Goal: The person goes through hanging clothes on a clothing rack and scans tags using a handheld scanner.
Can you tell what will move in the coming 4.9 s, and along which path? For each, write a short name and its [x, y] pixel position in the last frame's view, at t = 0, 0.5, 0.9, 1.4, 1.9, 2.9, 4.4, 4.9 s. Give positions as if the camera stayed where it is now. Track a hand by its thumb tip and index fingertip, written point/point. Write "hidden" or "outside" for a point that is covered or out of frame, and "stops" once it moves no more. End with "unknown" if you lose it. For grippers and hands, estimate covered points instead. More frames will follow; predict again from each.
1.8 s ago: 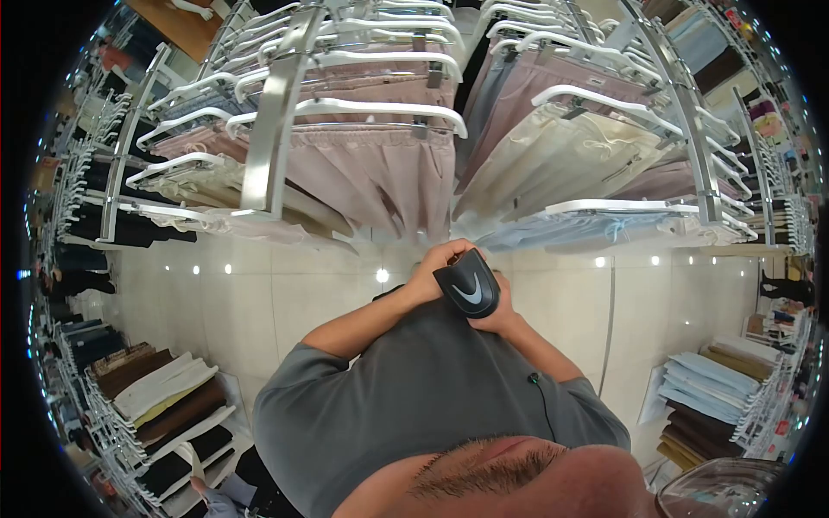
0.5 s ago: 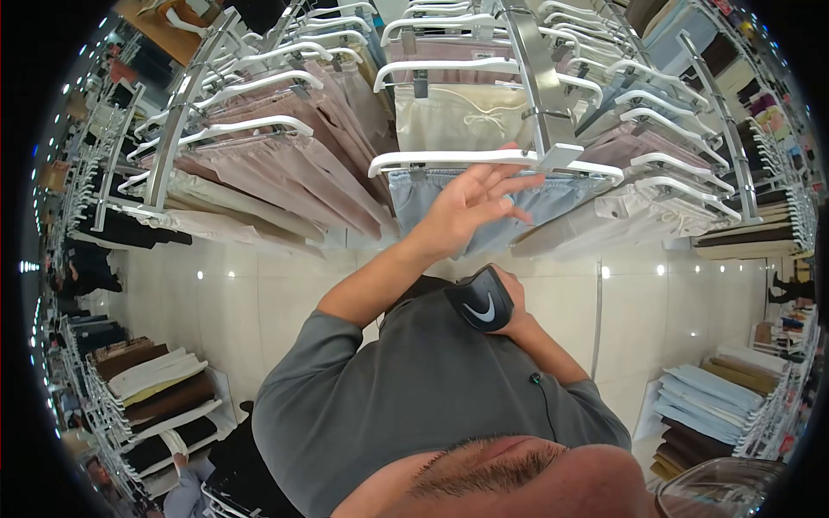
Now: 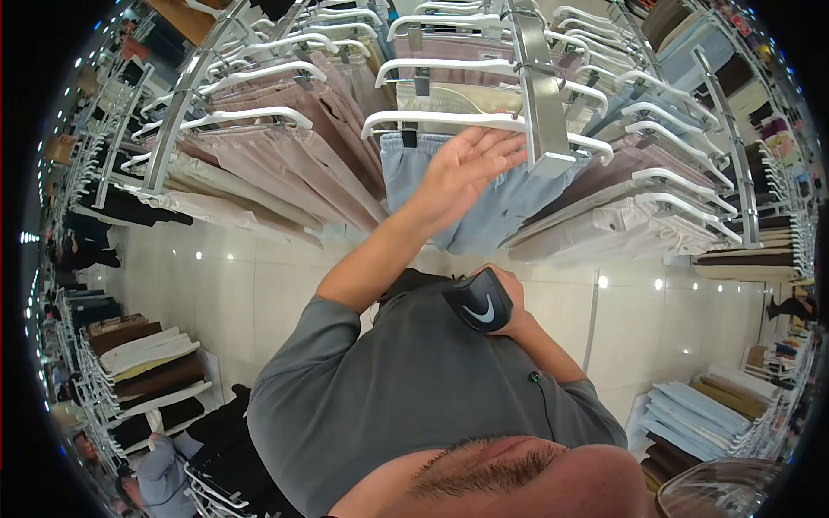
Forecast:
black handheld scanner: [479, 302] [480, 300] [488, 297] [497, 292] [488, 290] [490, 306] [469, 280] [484, 277]
light blue pants on hanger: [490, 192] [490, 182] [480, 181] [480, 181] [480, 181] [490, 185] [474, 179] [474, 179]
pale yellow pants on hanger: [460, 100] [460, 100] [460, 100] [479, 97] [481, 99] [478, 89] stops
left hand: [505, 159]/[514, 123] [501, 141]/[507, 109] [463, 115]/[467, 107] [476, 63]/[475, 57] [465, 66]/[470, 54] [512, 151]/[518, 131] [447, 306]/[456, 314] [461, 301]/[472, 307]
right hand: [462, 306]/[471, 285] [465, 303]/[472, 285] [471, 300]/[479, 282] [479, 294]/[489, 275] [472, 298]/[477, 269] [480, 320]/[482, 281] [440, 291]/[441, 297] [457, 286]/[458, 296]

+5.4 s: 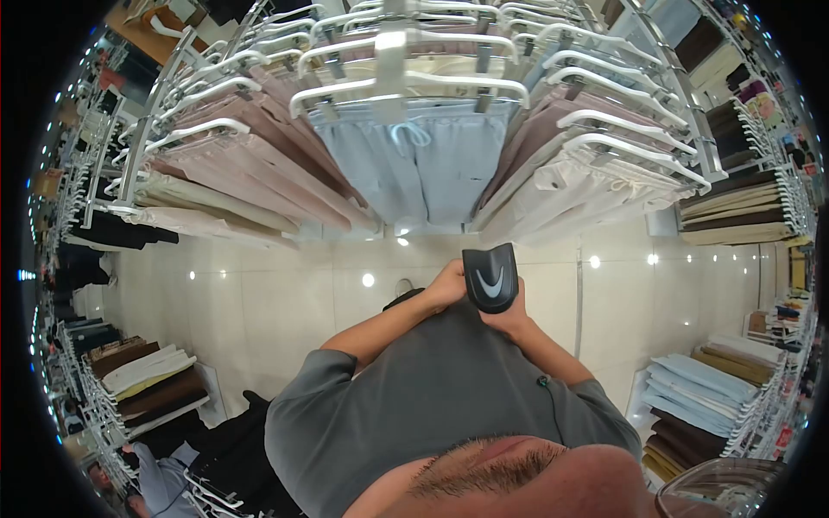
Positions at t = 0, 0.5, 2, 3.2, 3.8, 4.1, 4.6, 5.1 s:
black handheld scanner: [491, 277] [566, 290] [591, 291] [469, 273] [458, 260] [456, 260] [477, 263] [541, 269]
off-white drawstring pants on hanger: [583, 192] [583, 192] [582, 211] [416, 189] [423, 185] [421, 187] [394, 174] [433, 187]
left hand: [487, 279]/[495, 271] [587, 229]/[593, 215] [620, 206]/[629, 188] [365, 120]/[388, 127] [367, 121]/[397, 131] [370, 126]/[399, 137] [438, 163]/[457, 120] [481, 95]/[498, 89]
right hand: [474, 296]/[479, 281] [536, 313]/[546, 284] [569, 290]/[576, 276] [444, 302]/[449, 266] [423, 280]/[428, 254] [422, 279]/[431, 252] [440, 282]/[447, 256] [509, 278]/[511, 268]

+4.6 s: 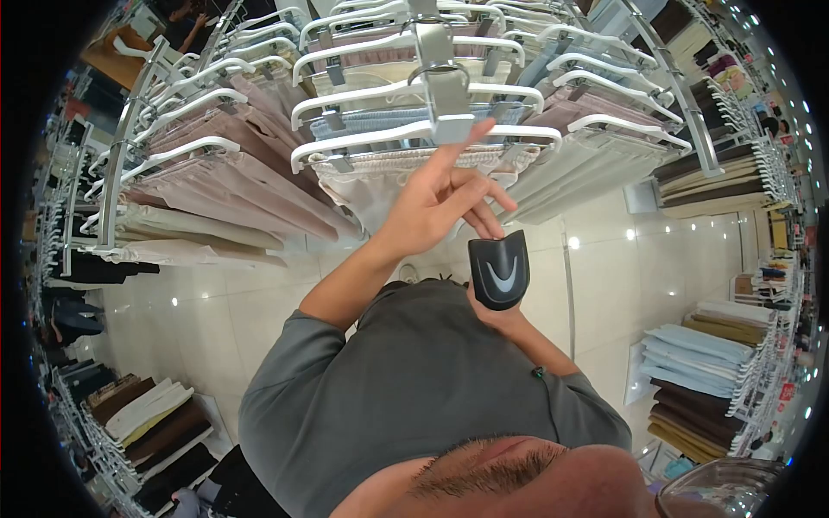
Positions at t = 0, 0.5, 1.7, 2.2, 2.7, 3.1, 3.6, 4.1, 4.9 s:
black handheld scanner: [499, 269] [559, 267] [573, 263] [576, 286] [610, 288] [616, 283] [610, 275] [607, 271] [546, 271]
light blue pants on hanger: [395, 120] [395, 120] [500, 152] [535, 187] [547, 212] [574, 214] [581, 196] [526, 180] [577, 189]
off-white drawstring pants on hanger: [402, 184] [445, 195] [445, 195] [445, 195] [445, 195] [445, 195] [445, 195] [445, 195] [435, 193]
left hand: [483, 180]/[493, 132] [523, 109]/[531, 100] [526, 101]/[540, 108] [631, 165]/[629, 160] [655, 194]/[650, 192] [684, 191]/[674, 177] [693, 186]/[686, 149] [671, 184]/[669, 157] [437, 174]/[428, 133]
right hand: [464, 292]/[469, 265] [530, 280]/[532, 270] [544, 282]/[544, 262] [552, 313]/[547, 281] [586, 316]/[592, 272] [597, 305]/[593, 282] [593, 296]/[595, 269] [591, 295]/[594, 269] [534, 297]/[528, 271]

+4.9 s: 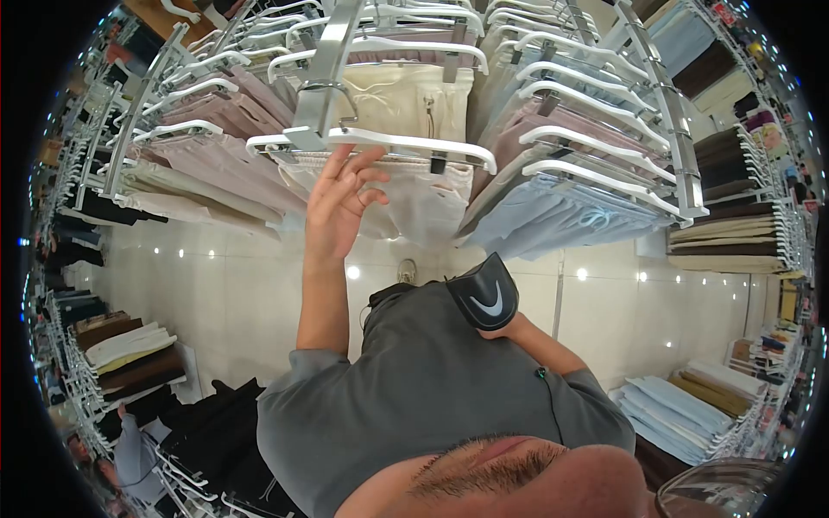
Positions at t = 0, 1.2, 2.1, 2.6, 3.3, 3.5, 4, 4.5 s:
black handheld scanner: [484, 293] [419, 269] [454, 286] [328, 269] [183, 236] [170, 225] [174, 212] [202, 238]
off-white drawstring pants on hanger: [382, 194] [375, 195] [388, 231] [310, 236] [191, 219] [185, 213] [198, 203] [203, 208]
left hand: [348, 177]/[356, 137] [317, 190]/[344, 139] [332, 216]/[358, 203] [241, 223]/[264, 209] [133, 203]/[144, 191] [126, 195]/[139, 184] [140, 187]/[152, 177] [148, 191]/[160, 185]
right hand: [469, 317]/[463, 289] [394, 291]/[404, 274] [415, 294]/[435, 254] [306, 279]/[311, 237] [181, 238]/[169, 208] [164, 234]/[161, 202] [168, 224]/[169, 197] [197, 250]/[187, 229]

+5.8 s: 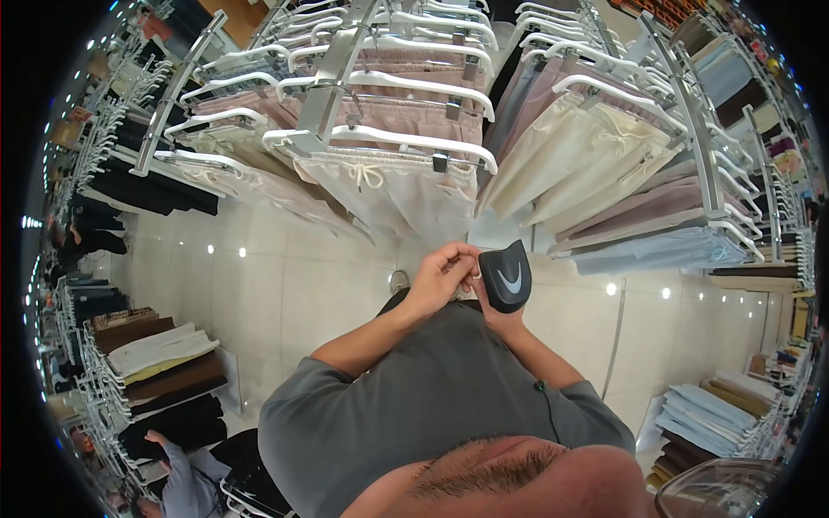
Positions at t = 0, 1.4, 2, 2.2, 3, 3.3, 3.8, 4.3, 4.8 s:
black handheld scanner: [505, 276] [326, 255] [310, 259] [317, 258] [346, 272] [370, 279] [423, 283] [493, 283] [526, 279]
off-white drawstring pants on hanger: [259, 192] [259, 192] [274, 183] [272, 183] [268, 196] [271, 213] [309, 244] [391, 253] [468, 242]
left hand: [470, 259]/[479, 256] [186, 172]/[187, 158] [188, 163]/[196, 151] [186, 161]/[195, 151] [178, 180]/[188, 174] [195, 201]/[207, 194] [237, 237]/[259, 224] [375, 232]/[403, 225] [481, 225]/[491, 220]
right hand: [473, 280]/[477, 264] [307, 271]/[311, 249] [295, 272]/[297, 253] [299, 272]/[303, 252] [321, 283]/[331, 268] [344, 288]/[355, 273] [399, 294]/[406, 280] [471, 295]/[479, 280] [495, 291]/[501, 278]

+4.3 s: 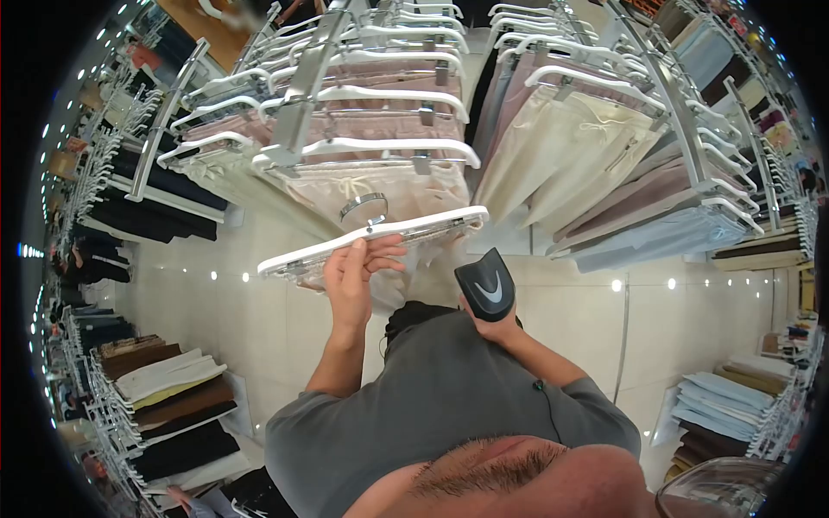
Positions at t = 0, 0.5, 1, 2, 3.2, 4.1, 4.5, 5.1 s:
black handheld scanner: [486, 285] [518, 277] [579, 259] [629, 252] [623, 240] [609, 239] [606, 237] [567, 249]
off-white drawstring pants on hanger: [382, 263] [459, 245] [526, 225] [624, 188] [595, 191] stops
pale yellow pants on hanger: [570, 149] [570, 149] [570, 149] [570, 149] [588, 115] [595, 118] [584, 143] [509, 229]
left hand: [357, 239]/[385, 231] [463, 225]/[474, 220] [548, 201]/[558, 198] [669, 151]/[667, 148] [584, 89]/[568, 80] [609, 92]/[594, 91] [581, 132]/[560, 133] [504, 210]/[488, 206]
right hand: [465, 299]/[472, 283] [487, 292]/[492, 278] [546, 265]/[552, 244] [605, 255]/[609, 244] [601, 253]/[606, 235] [589, 255]/[598, 231] [586, 257]/[592, 231] [540, 266]/[544, 246]

